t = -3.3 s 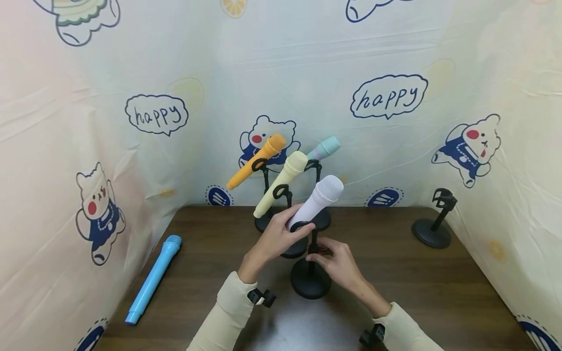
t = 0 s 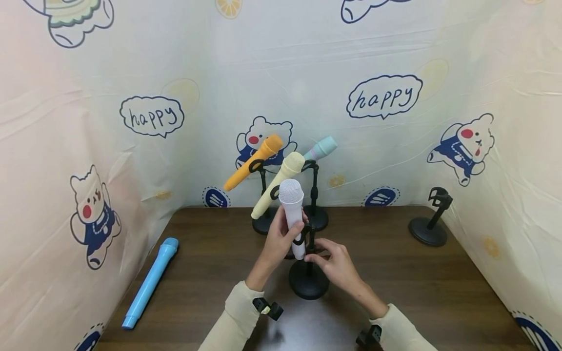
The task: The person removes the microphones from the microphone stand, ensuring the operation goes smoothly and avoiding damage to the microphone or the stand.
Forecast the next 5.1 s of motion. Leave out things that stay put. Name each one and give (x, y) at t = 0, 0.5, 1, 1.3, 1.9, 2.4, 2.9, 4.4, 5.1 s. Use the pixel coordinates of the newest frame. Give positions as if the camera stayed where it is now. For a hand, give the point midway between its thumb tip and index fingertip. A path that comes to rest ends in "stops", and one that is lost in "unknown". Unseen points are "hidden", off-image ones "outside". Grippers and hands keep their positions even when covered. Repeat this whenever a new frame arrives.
pale lavender microphone: (294, 216) (294, 216) (293, 216) (292, 217) (291, 217) (289, 216) (287, 209) (286, 199) (286, 193)
left hand: (293, 213) (291, 202) (292, 202) (291, 204) (289, 203) (288, 203) (284, 194) (283, 184) (282, 177)

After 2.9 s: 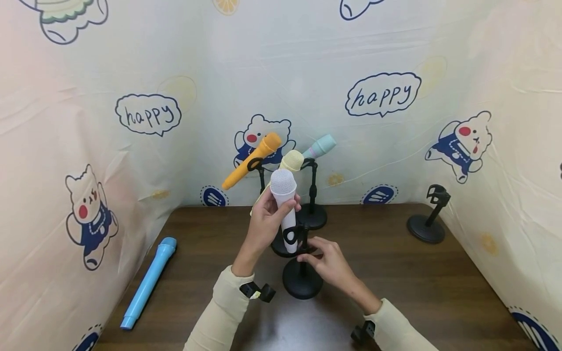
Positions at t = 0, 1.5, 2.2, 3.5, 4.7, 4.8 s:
pale lavender microphone: (286, 208) (286, 198) (285, 192) (273, 179) (247, 183) (246, 184)
left hand: (284, 193) (282, 182) (281, 176) (264, 157) (244, 163) (243, 166)

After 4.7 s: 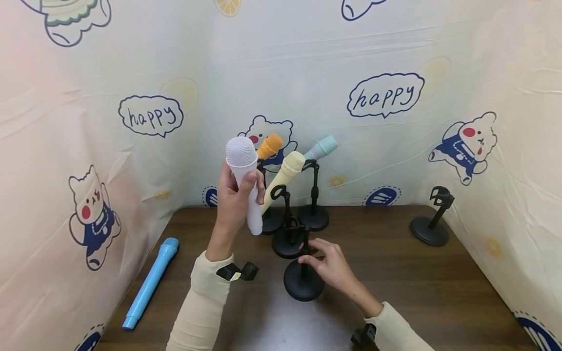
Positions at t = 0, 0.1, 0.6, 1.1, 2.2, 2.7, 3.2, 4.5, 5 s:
pale lavender microphone: (248, 184) (246, 185) (234, 195) (222, 210) (195, 243) (187, 256) (178, 268) (167, 281) (166, 282)
left hand: (244, 165) (243, 167) (233, 177) (222, 190) (201, 217) (193, 231) (183, 245) (173, 263) (173, 263)

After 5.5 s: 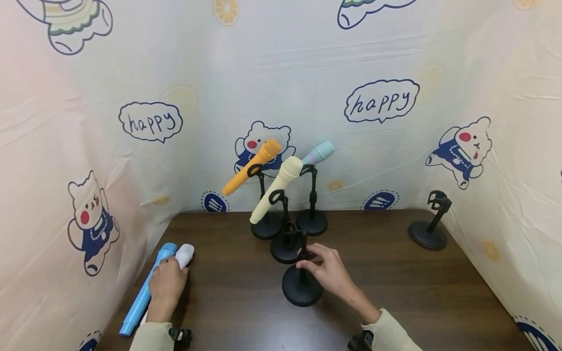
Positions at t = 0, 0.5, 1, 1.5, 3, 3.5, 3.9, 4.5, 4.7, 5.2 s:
left hand: (170, 268) (166, 266) (188, 249) (238, 230) (287, 231) stops

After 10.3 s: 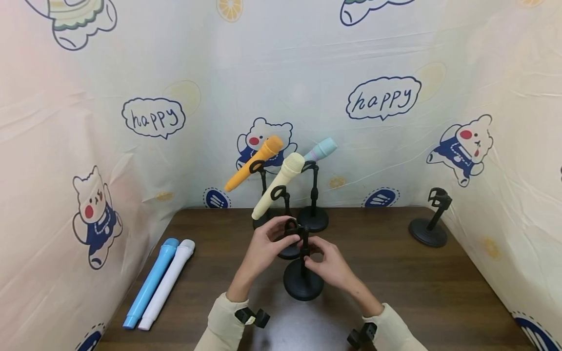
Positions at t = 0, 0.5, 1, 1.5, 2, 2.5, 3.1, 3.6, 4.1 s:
left hand: (288, 229) (289, 235) (288, 241) stops

